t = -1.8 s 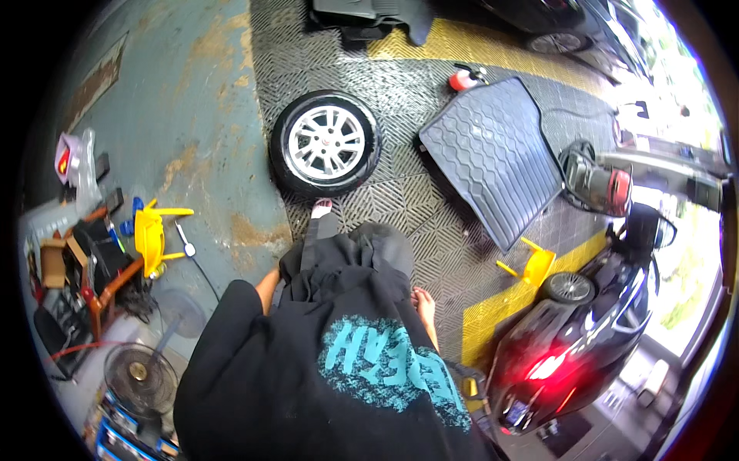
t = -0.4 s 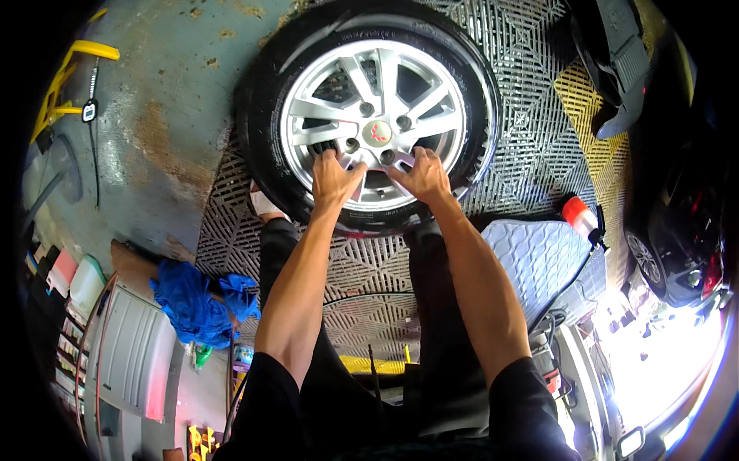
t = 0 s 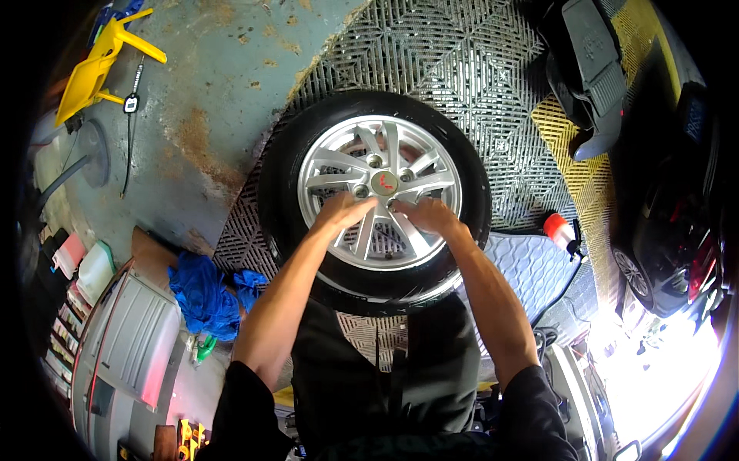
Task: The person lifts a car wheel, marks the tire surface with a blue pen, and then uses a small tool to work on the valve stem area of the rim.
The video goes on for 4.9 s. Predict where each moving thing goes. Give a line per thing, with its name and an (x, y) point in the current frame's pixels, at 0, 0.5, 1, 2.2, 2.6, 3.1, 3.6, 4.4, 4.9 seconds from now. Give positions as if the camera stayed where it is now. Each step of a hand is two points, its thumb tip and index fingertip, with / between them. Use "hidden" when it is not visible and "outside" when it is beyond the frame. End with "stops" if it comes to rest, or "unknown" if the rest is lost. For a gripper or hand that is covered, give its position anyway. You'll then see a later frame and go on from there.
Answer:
car wheel with silver rim and glossy black tire: (375, 198) (370, 186) (303, 184) (121, 208) (123, 230) (112, 251) (111, 248) (115, 244) (114, 243)
left hand: (382, 204)/(356, 210) (389, 107)/(379, 120) (238, 225)/(221, 207) (152, 245)/(163, 229) (151, 281)/(156, 266) (129, 287)/(134, 270) (128, 273)/(138, 269) (130, 275)/(145, 269) (130, 276)/(149, 266)
right hand: (396, 207)/(411, 200) (427, 227)/(439, 193) (415, 187)/(420, 182) (81, 182)/(101, 169) (132, 183)/(141, 175) (104, 222)/(107, 209) (90, 236)/(96, 220) (94, 245)/(96, 224) (94, 273)/(85, 255)

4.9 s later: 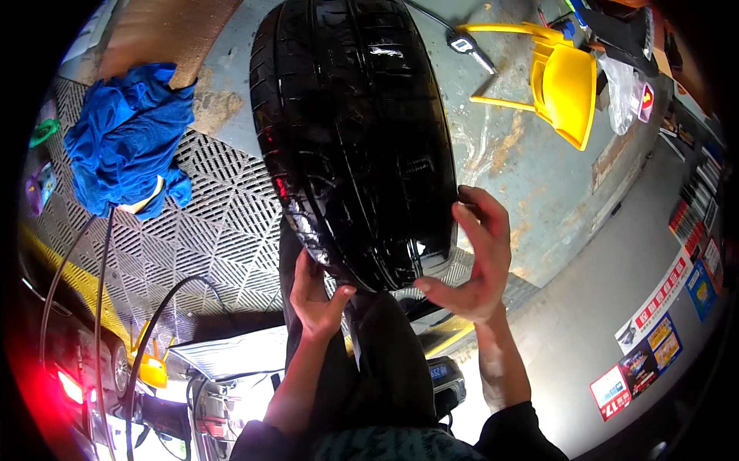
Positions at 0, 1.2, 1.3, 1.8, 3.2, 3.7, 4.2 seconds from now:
car wheel with silver rim and glossy black tire: (356, 136) (378, 146) (379, 147) (379, 147) (367, 155) (364, 152) (384, 81)
left hand: (354, 287)/(313, 243) (380, 297)/(336, 251) (381, 299)/(335, 252) (383, 300)/(336, 255) (369, 300)/(327, 257) (365, 298)/(320, 254) (354, 217)/(293, 165)
right hand: (416, 276)/(452, 203) (414, 267)/(434, 215) (416, 267)/(437, 217) (414, 266)/(427, 213) (397, 280)/(399, 241) (409, 273)/(422, 223) (459, 238)/(486, 194)

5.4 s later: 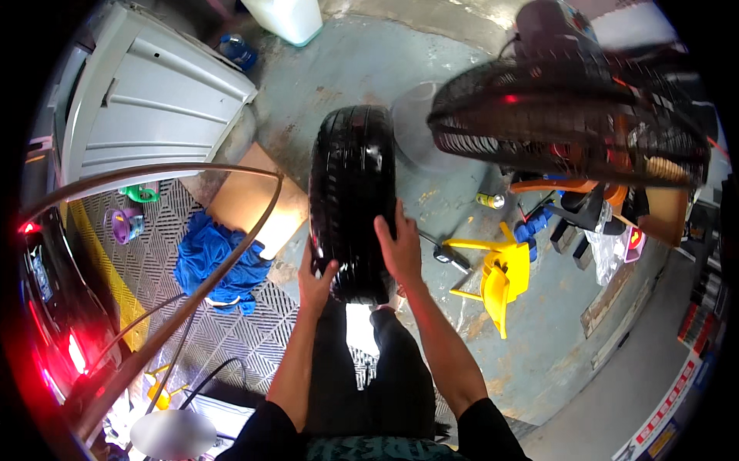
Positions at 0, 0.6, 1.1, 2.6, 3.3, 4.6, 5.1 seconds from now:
car wheel with silver rim and glossy black tire: (353, 203) (369, 93) (375, 29) outside outside outside outside
left hand: (336, 261)/(309, 236) (336, 124)/(323, 116) (356, 13)/(337, 26) outside outside outside outside
right hand: (378, 224)/(402, 202) (374, 139)/(412, 120) (311, 133)/(351, 121) outside outside outside outside

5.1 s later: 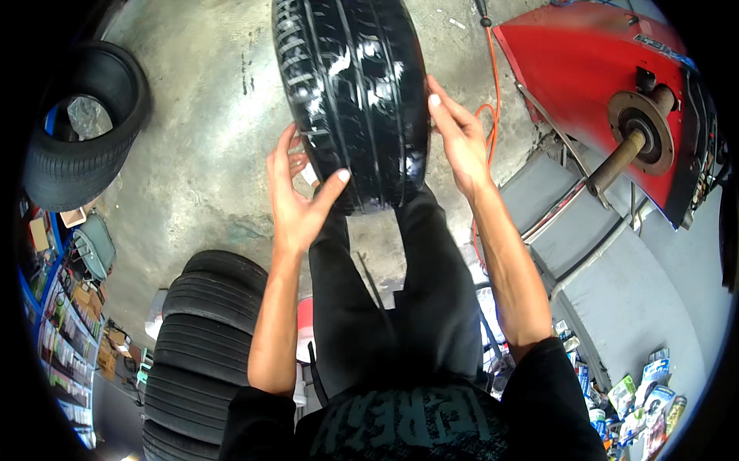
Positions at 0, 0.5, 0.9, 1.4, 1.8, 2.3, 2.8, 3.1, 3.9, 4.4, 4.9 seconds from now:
car wheel with silver rim and glossy black tire: (353, 95) (339, 41) (345, 50) (350, 67) (360, 65) (352, 90) (335, 109) (333, 111) (323, 81) (302, 61) (304, 55)
left hand: (343, 169)/(292, 124) (334, 133)/(276, 103) (344, 157)/(282, 128) (277, 118)/(303, 107) (281, 106)/(307, 96) (271, 111)/(318, 115) (282, 154)/(291, 143) (296, 166)/(279, 160) (256, 84)/(256, 92) (240, 89)/(242, 101) outside/(213, 26)
right hand: (430, 98)/(428, 81) (409, 76)/(414, 47) (415, 99)/(421, 65) (426, 102)/(406, 107) (433, 79)/(406, 88) (428, 81)/(404, 95) (385, 96)/(380, 92) (382, 67)/(384, 68) (396, 86)/(391, 74) (374, 62)/(372, 56) (385, 51)/(370, 63)

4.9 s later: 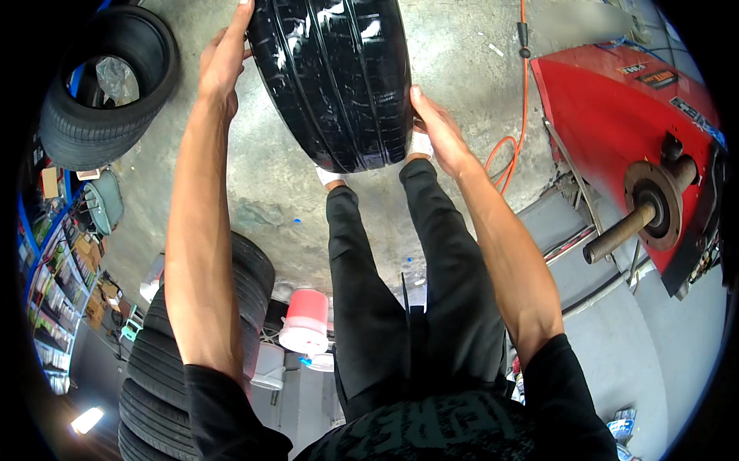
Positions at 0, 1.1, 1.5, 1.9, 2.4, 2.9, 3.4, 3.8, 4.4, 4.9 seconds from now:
car wheel with silver rim and glossy black tire: (331, 76) (330, 71) (336, 69) (345, 59) (342, 26) (339, 24) (316, 17) outside outside outside
left hand: (245, 4)/(245, 27) (266, 48)/(264, 52) (252, 33)/(262, 38) (264, 10)/(256, 25) (265, 8)/(249, 24) (271, 24)/(257, 36) (243, 13)/(254, 37) outside/(231, 3) unknown
right hand: (412, 85)/(398, 89) (409, 57)/(395, 65) (408, 39)/(394, 50) (408, 20)/(397, 34) (399, 27)/(402, 28) (392, 43)/(400, 34) outside outside unknown

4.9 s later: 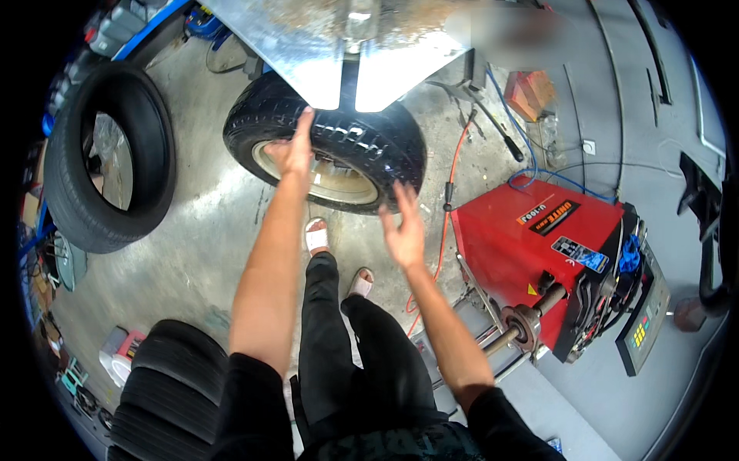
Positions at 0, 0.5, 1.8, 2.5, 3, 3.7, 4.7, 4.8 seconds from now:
blue marker pen: hidden hidden hidden hidden hidden hidden (440, 285) (436, 266)
left hand: (299, 115)/(276, 141) (271, 341)/(255, 329) outside/(308, 448) (127, 304)/(133, 298) (46, 162)/(43, 160) (48, 159)/(47, 157) (377, 162)/(376, 129) (371, 174)/(369, 141)
right hand: (374, 210)/(391, 183) (392, 373)/(388, 359) (428, 350)/(422, 339) unknown

